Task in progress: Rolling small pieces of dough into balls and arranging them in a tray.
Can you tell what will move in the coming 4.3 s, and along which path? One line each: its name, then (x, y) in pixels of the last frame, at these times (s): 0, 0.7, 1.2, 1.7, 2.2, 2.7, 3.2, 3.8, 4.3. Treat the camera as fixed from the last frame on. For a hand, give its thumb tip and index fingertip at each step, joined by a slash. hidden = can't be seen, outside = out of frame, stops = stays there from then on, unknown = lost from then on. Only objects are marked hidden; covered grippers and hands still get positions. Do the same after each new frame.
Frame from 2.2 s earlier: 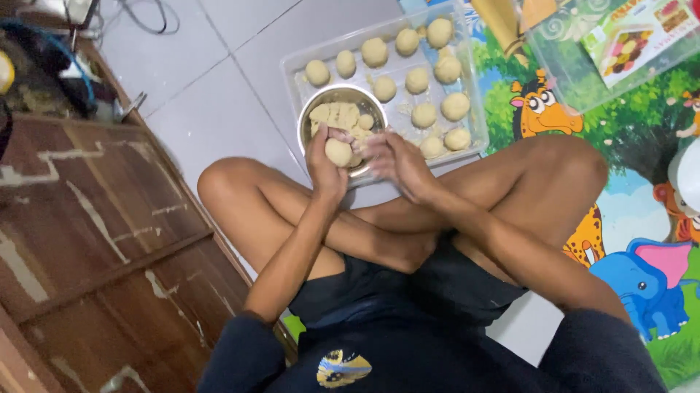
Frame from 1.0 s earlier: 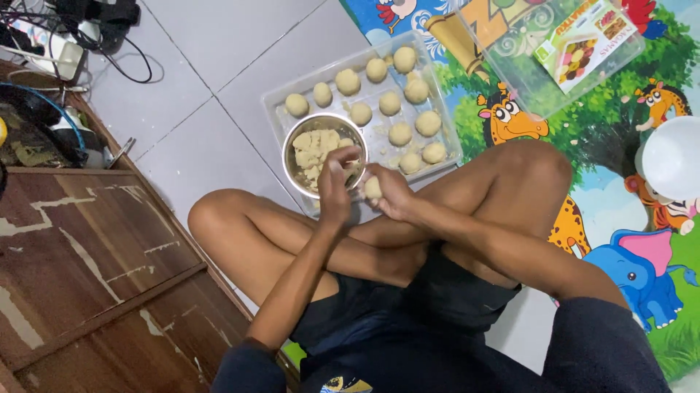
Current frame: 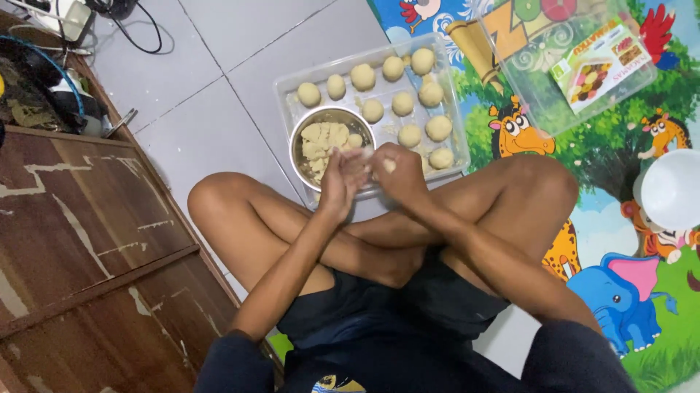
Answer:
round dough ball: (389, 166) (368, 191) (349, 172) (378, 183) (339, 169) (371, 184) (326, 175) (355, 186) (366, 196)
left hand: (336, 149)/(362, 150) (372, 166)/(374, 176) (346, 145)/(358, 158) (357, 153)/(365, 162) (333, 141)/(340, 159) (340, 152)/(352, 156) (310, 143)/(324, 174) (349, 150)/(369, 157) (367, 172)/(378, 186)
right hand: (371, 156)/(371, 165) (378, 145)/(354, 163) (355, 178)/(353, 172) (372, 154)/(366, 170) (373, 163)/(370, 155) (370, 161)/(370, 182) (375, 165)/(356, 172) (351, 182)/(350, 180) (375, 148)/(350, 166)

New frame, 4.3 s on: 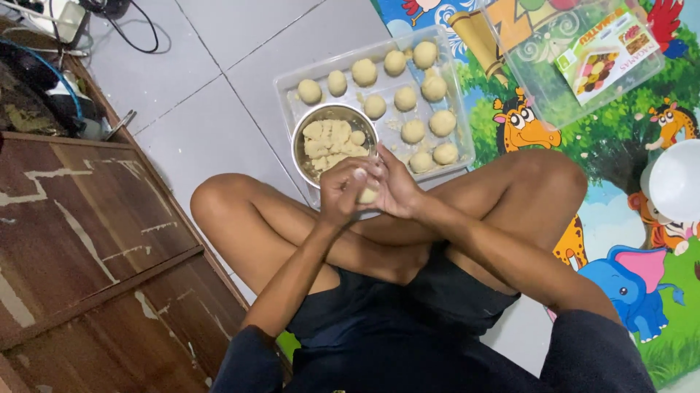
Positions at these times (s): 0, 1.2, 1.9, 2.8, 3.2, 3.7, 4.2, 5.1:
round dough ball: (367, 194) (383, 152) (374, 184) (378, 181) (358, 176) (375, 185) (393, 127) hidden
left hand: (368, 170)/(379, 184) (334, 145)/(360, 140) (367, 162)/(378, 157) (371, 169)/(382, 174) (342, 143)/(363, 156) (374, 168)/(378, 178) (361, 158)/(360, 152) (354, 164)/(355, 151)
right hand: (374, 144)/(350, 163) (371, 149)/(368, 138) (373, 142)/(357, 165) (370, 148)/(362, 163) (355, 168)/(354, 167) (372, 150)/(358, 167) (386, 143)/(383, 108) (379, 142)/(385, 134)

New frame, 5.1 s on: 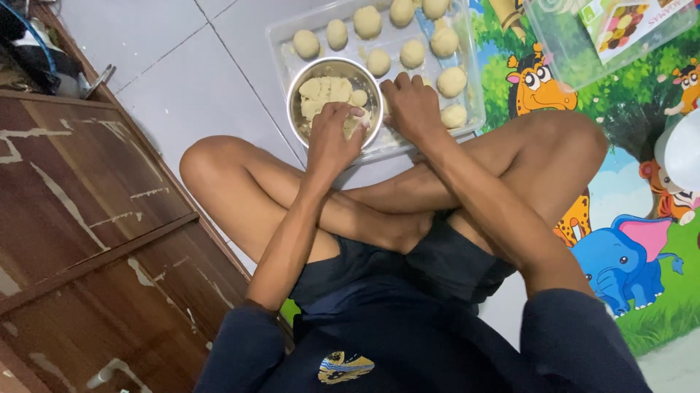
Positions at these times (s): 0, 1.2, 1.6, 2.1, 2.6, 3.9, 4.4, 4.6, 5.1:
lump of dough: hidden hidden hidden hidden hidden (331, 109) (327, 121) (323, 114) (316, 109)
left hand: (360, 127)/(361, 113) (355, 143)/(346, 96) (358, 150)/(332, 101) (361, 142)/(319, 84) (349, 134)/(330, 93) (335, 127)/(342, 110) (330, 134)/(327, 119) (330, 133)/(326, 113) (310, 122)/(316, 124)
right hand: (386, 104)/(392, 94) (426, 120)/(423, 93) (423, 121)/(425, 99) (416, 129)/(414, 107) (415, 127)/(412, 111) (382, 136)/(369, 126) (377, 130)/(365, 119) (380, 136)/(370, 124) (375, 140)/(366, 123)

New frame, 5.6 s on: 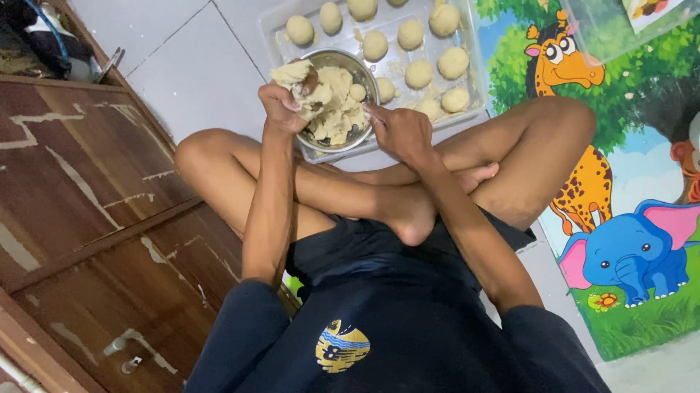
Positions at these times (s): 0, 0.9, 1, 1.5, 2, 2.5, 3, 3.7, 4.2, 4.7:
lump of dough: (297, 81) (316, 104) (316, 101) (361, 113) (367, 106) (379, 122) (348, 109) (357, 109) (331, 107) (271, 98)
left hand: (292, 102)/(297, 78) (309, 92)/(314, 99) (314, 88)/(320, 96) (352, 110)/(354, 98) (345, 108)/(335, 93) (393, 122)/(379, 101) (333, 96)/(335, 109) (352, 94)/(354, 84) (325, 84)/(322, 85) (297, 89)/(289, 95)
right hand: (376, 120)/(366, 104) (368, 125)/(372, 96) (367, 126)/(372, 94) (358, 127)/(368, 92) (369, 114)/(373, 95) (392, 93)/(380, 121) (363, 85)/(354, 105) (372, 92)/(370, 98) (405, 73)/(392, 85) (334, 112)/(328, 102)

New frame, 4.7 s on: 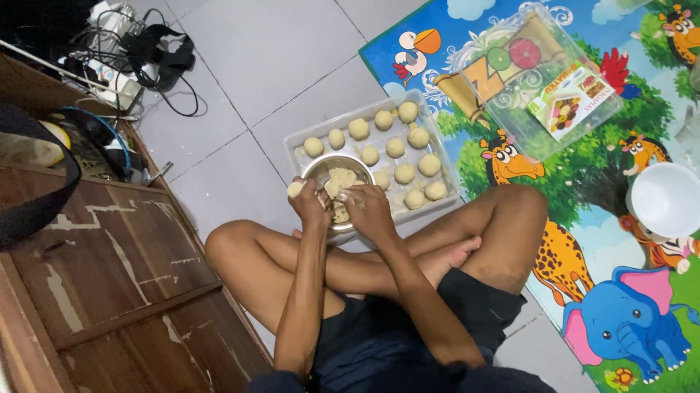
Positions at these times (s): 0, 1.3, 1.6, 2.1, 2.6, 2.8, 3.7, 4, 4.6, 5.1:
lump of dough: (297, 190) (404, 216) (392, 225) (418, 169) (444, 174) (454, 167) (569, 297) (519, 246) (538, 196) (453, 260)
clear plastic tray: (373, 166) (373, 166) (373, 166) (376, 170) (368, 177) (367, 168) (387, 281) (374, 241) (401, 213) (401, 213)
steel bowl of dough: (337, 191) (337, 191) (337, 191) (337, 191) (336, 197) (334, 188) (329, 311) (327, 270) (354, 236) (354, 236)
left hand: (317, 183)/(311, 188) (419, 244)/(409, 208) (400, 244)/(372, 195) (334, 179)/(307, 171) (286, 182)/(282, 198) (282, 175)/(281, 183) (254, 290)/(267, 297) (268, 253)/(271, 278) (317, 204)/(291, 184) (389, 238)/(400, 251)
right hand: (345, 199)/(341, 192) (421, 197)/(396, 198) (394, 210)/(387, 206) (402, 169)/(421, 155) (441, 175)/(456, 170) (446, 175)/(463, 172) (543, 298)/(563, 315) (505, 252)/(500, 250) (514, 184)/(523, 157) (427, 269)/(426, 231)

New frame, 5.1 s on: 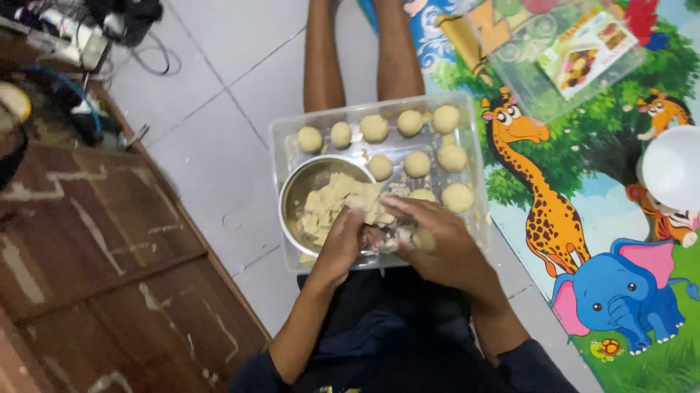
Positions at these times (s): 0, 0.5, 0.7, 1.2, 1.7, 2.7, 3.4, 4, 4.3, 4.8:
lump of dough: (416, 236) (378, 238) (385, 250) (378, 221) (395, 220) (401, 239) (426, 230) (394, 223) (393, 203) (409, 195)
left hand: (359, 208)/(370, 223) (364, 215)/(371, 242) (370, 222)/(378, 250) (393, 219)/(388, 232) (382, 208)/(387, 233) (409, 238)/(403, 235) (401, 251)/(411, 182) (384, 227)/(378, 168) (403, 222)/(388, 167) (393, 191)/(379, 191)
right hand: (386, 244)/(389, 203) (386, 276)/(398, 157) (379, 290)/(355, 208) (389, 203)/(366, 206) (383, 204)/(385, 208) (394, 218)/(405, 246) (406, 189)/(417, 220) (388, 182)/(381, 200) (386, 165)/(380, 136) (375, 171)/(369, 190)

